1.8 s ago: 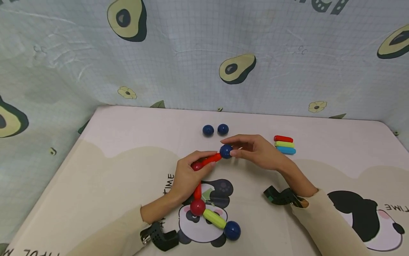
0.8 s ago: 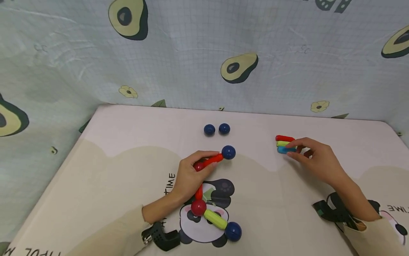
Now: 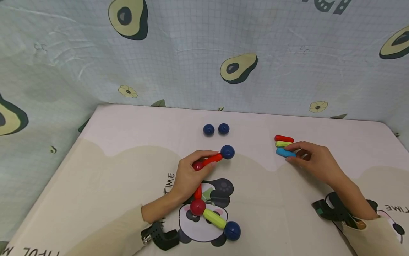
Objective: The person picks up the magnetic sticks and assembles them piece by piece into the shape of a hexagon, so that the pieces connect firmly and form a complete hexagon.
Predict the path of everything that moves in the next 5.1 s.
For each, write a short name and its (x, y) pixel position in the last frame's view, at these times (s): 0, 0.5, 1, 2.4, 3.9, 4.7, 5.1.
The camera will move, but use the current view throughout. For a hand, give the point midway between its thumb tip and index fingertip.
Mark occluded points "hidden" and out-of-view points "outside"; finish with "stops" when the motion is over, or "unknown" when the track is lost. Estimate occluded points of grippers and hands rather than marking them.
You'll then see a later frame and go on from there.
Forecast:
magnetic stick-and-ball chain: (198, 193) (198, 192) (198, 193) (198, 193) (190, 203) (189, 205) (188, 206)
dark blue magnetic ball: (228, 152) (228, 152) (228, 152) (227, 152) (199, 153) (195, 152) (194, 153)
light blue magnetic stick: (286, 153) (280, 153) (263, 155) (244, 153) (217, 149) (212, 147) (211, 148)
left hand: (214, 159) (214, 159) (214, 159) (214, 158) (205, 152) stops
right hand: (284, 155) (279, 155) (262, 157) (243, 155) (216, 150) (223, 129) (220, 132)

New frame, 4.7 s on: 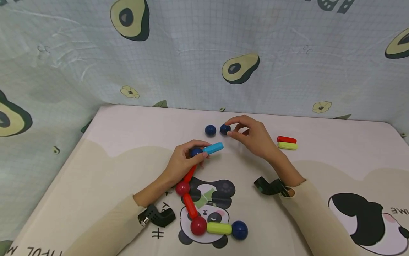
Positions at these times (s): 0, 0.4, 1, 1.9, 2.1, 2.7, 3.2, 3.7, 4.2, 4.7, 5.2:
dark blue magnetic ball: (226, 129) (226, 130) (228, 136) (227, 142) (227, 142) (225, 144) (225, 145) (226, 147) stops
right hand: (224, 130) (222, 133) (224, 136) (223, 143) (223, 143) (221, 145) (233, 142) (271, 144) (287, 149) stops

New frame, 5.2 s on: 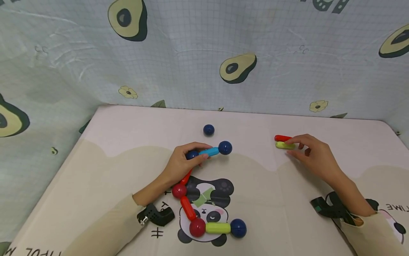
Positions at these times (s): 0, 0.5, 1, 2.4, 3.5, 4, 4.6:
magnetic stick-and-ball chain: (188, 208) (188, 208) (188, 208) (188, 209) (186, 215) (186, 215) (185, 222)
dark blue magnetic ball: (192, 155) (192, 155) (192, 156) (192, 156) (188, 166) (187, 166) (177, 170)
light blue magnetic stick: (209, 152) (209, 152) (209, 153) (209, 153) (204, 157) (200, 151) (193, 156)
dark blue magnetic ball: (225, 148) (225, 148) (225, 148) (225, 149) (219, 153) (214, 144) (204, 148)
yellow-green magnetic stick: (286, 145) (286, 146) (285, 146) (248, 157) (234, 162) (229, 153) (220, 154)
left hand: (207, 153) (207, 153) (207, 153) (207, 153) (207, 152) (204, 150) (198, 153)
right hand: (285, 149) (286, 149) (285, 148) (251, 160) (237, 164) (231, 155) (222, 155)

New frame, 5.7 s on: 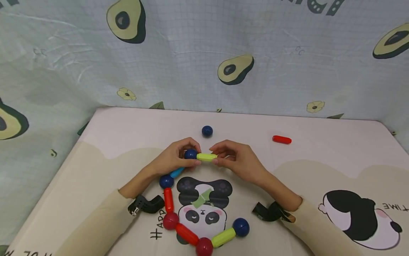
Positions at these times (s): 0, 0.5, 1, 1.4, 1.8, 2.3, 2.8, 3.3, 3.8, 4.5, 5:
dark blue magnetic ball: (207, 132) (207, 132) (207, 132) (210, 136) (214, 141) (223, 149) (224, 153) (222, 155) (220, 156) stops
right hand: (210, 157) (215, 151) (209, 135) (205, 137) (209, 142) (216, 150) (218, 155) (216, 157) stops

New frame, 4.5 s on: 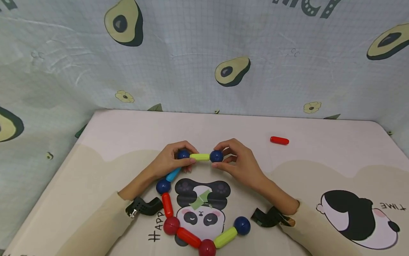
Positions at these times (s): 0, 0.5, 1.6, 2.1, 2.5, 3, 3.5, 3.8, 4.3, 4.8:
yellow-green magnetic stick: (200, 156) (200, 158) (200, 159) (200, 159) (200, 159) (200, 159) (200, 159) (200, 159) (200, 160) (202, 165)
dark blue magnetic ball: (216, 156) (216, 158) (216, 161) (216, 161) (216, 161) (216, 161) (216, 161) (216, 161) (217, 163) (218, 172)
red magnetic stick: (279, 141) (279, 141) (279, 141) (279, 141) (280, 141) (262, 145) (242, 158) (234, 167) (228, 174) (228, 188)
right hand: (211, 158) (213, 158) (277, 138) (278, 141) (278, 141) (261, 145) (242, 158) (233, 166) (227, 172) (223, 177)

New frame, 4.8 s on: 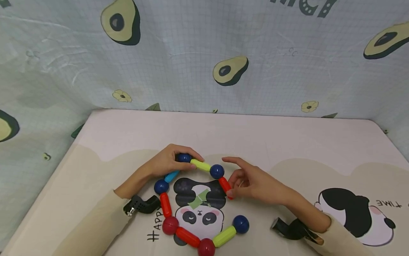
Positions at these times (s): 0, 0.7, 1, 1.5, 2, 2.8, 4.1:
magnetic stick-and-ball chain: (188, 237) (188, 238) (188, 238) (193, 234) (206, 212) (217, 202) (221, 205)
dark blue magnetic ball: (161, 187) (161, 189) (162, 188) (163, 187) (169, 179) (179, 175) (181, 174)
light blue magnetic stick: (172, 176) (173, 181) (174, 181) (174, 179) (178, 169) (190, 162) (192, 161)
dark blue magnetic ball: (185, 159) (190, 165) (191, 165) (190, 163) (192, 152) (201, 151) (201, 150)
yellow-green magnetic stick: (201, 165) (205, 174) (206, 175) (205, 171) (207, 155) (216, 151) (216, 151)
dark blue magnetic ball: (217, 171) (221, 184) (221, 185) (221, 180) (223, 159) (230, 151) (231, 151)
red magnetic stick: (226, 188) (230, 201) (230, 202) (231, 196) (235, 171) (241, 162) (241, 162)
left hand: (197, 164) (201, 173) (201, 173) (199, 169) (197, 152) (196, 150) (184, 177)
right hand: (221, 176) (221, 190) (222, 193) (224, 187) (231, 167) (238, 159) (248, 176)

